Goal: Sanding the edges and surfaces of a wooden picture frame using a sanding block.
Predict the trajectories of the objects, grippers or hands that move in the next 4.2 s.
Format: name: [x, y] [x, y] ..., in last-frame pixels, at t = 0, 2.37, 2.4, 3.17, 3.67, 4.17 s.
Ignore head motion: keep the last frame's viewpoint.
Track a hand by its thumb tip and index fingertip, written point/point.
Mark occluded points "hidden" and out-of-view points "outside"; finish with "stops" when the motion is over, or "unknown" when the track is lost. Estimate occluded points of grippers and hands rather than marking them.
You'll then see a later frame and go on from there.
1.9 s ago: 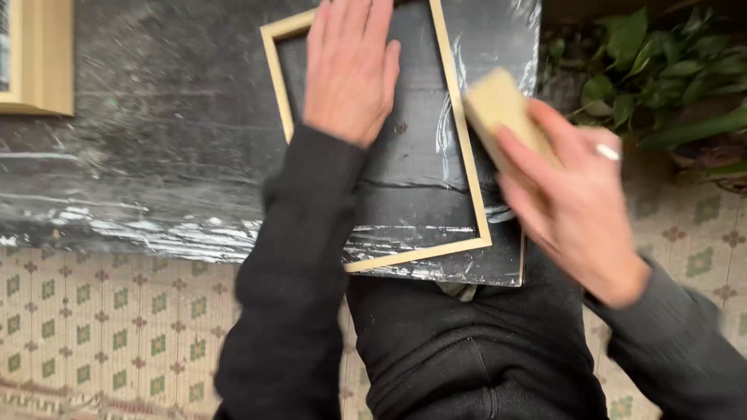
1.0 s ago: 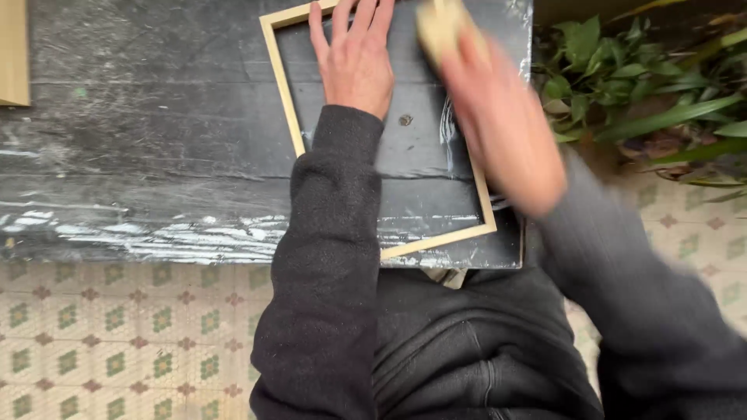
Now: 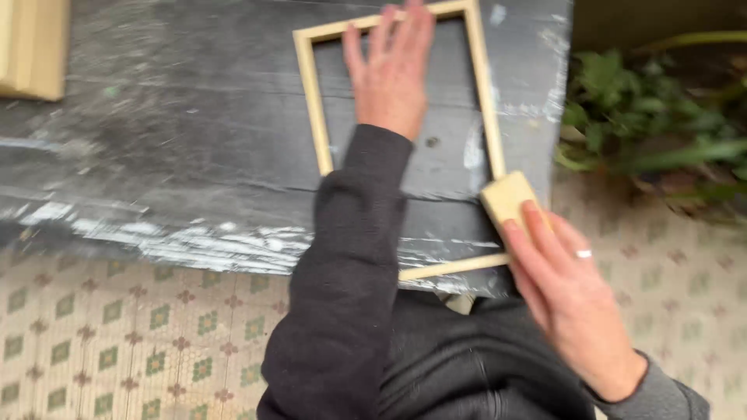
wooden picture frame: [404, 140] [399, 134] [399, 134] [408, 144] [406, 175] [380, 171]
wooden sanding block: [531, 236] [498, 92] [500, 108] [649, 187] [608, 175] [537, 179]
right hand: [514, 231]/[505, 182] [497, 140]/[482, 97] [504, 169]/[488, 127] [640, 195]/[662, 145] [586, 199]/[607, 138] [531, 231]/[522, 179]

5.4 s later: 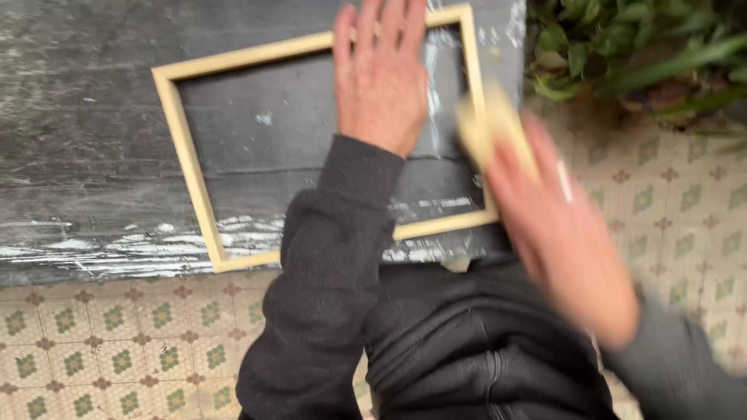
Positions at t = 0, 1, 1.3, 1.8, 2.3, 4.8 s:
wooden picture frame: [333, 140] [341, 143] [390, 137] [381, 107] [372, 108] hidden
wooden sanding block: [511, 163] [538, 28] [639, 92] [531, 153] [531, 200] [492, 106]
left hand: [419, 68]/outside [389, 60]/outside [290, 30]/outside [389, 5]/outside [371, 9]/outside unknown
right hand: [510, 187]/[489, 140] [512, 90]/[513, 17] [609, 105]/[637, 25] [516, 181]/[492, 125] [508, 210]/[493, 153] [494, 137]/[472, 95]

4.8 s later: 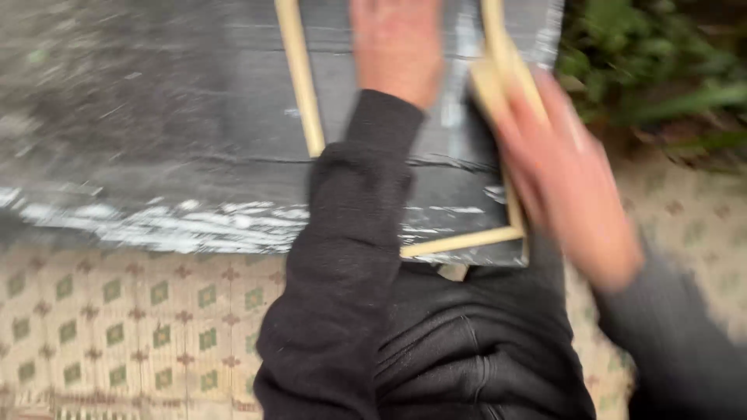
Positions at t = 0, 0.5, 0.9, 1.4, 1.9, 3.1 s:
wooden picture frame: hidden hidden hidden [413, 84] [417, 99] [417, 99]
wooden sanding block: [519, 123] [508, 35] [521, 55] [646, 178] [643, 218] [626, 209]
right hand: [516, 153]/[502, 110] [504, 107]/[484, 53] [517, 112]/[504, 74] [637, 175]/[659, 131] [629, 218]/[649, 176] [614, 222]/[633, 178]

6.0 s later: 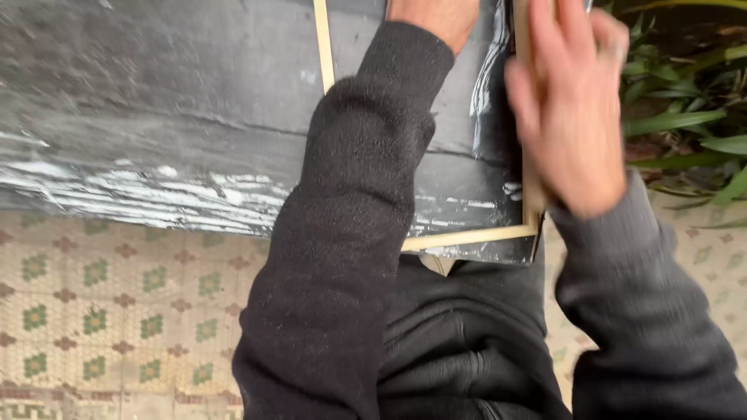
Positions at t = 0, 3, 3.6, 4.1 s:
wooden sanding block: [531, 99] [670, 70] [632, 220] [617, 231]
right hand: [525, 61]/[537, 19] [657, 82]/[688, 20] [623, 219]/[646, 183] [607, 234]/[624, 201]

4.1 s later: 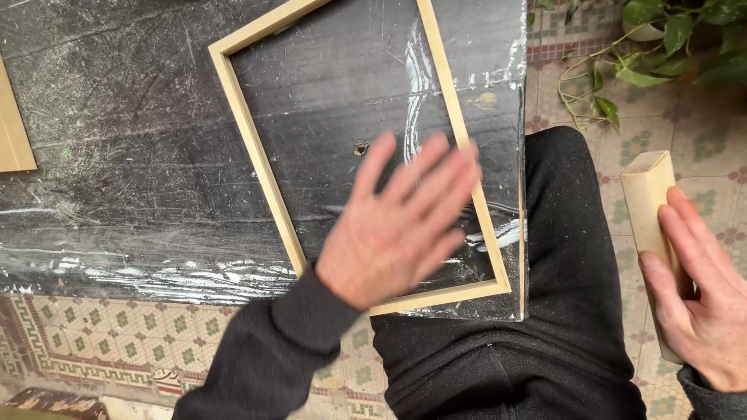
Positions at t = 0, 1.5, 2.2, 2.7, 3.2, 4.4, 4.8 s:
wooden picture frame: [362, 146] [318, 185] [316, 181] [323, 179] hidden [320, 189] [327, 185]
wooden sanding block: [661, 251] [497, 199] [479, 253] [453, 197] [471, 143] [504, 289] [502, 275]
left hand: [464, 243]/[475, 167] [365, 86]/[376, 51] [368, 79]/[377, 49] [372, 87]/[378, 71] unknown
right hand: [647, 255]/[666, 209] [503, 242]/[458, 187] [477, 274]/[439, 225] [473, 256]/[432, 218] [485, 203]/[451, 162] [502, 307]/[465, 255] [499, 290]/[463, 238]

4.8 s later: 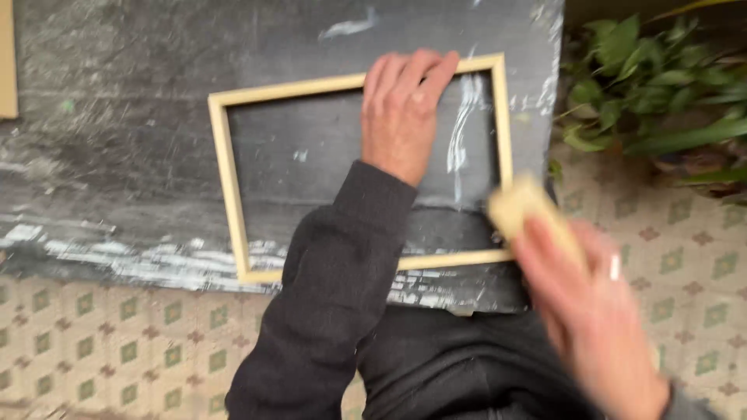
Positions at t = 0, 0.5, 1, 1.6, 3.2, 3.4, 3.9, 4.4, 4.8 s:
wooden picture frame: [366, 169] [362, 168] [376, 168] [376, 168] [274, 213] [317, 234] [418, 208] [417, 197] [412, 208]
wooden sanding block: [546, 243] [538, 113] [655, 235] [643, 270] [673, 332] [553, 311] [473, 280] [509, 256] [476, 262]
left hand: [423, 86]/[446, 56] [441, 82]/[456, 54] [439, 148]/[501, 107] [390, 317]/[390, 290] [148, 358]/[96, 335] outside [392, 378]/[320, 367] [386, 346]/[339, 317] [394, 340]/[340, 311]
right hand: [537, 260]/[517, 208] [527, 172]/[521, 118] [639, 235]/[656, 196] [636, 283]/[654, 243] [665, 351]/[638, 257] [549, 350]/[540, 298] [470, 313]/[450, 270] [505, 310]/[466, 274] [481, 299]/[448, 270]

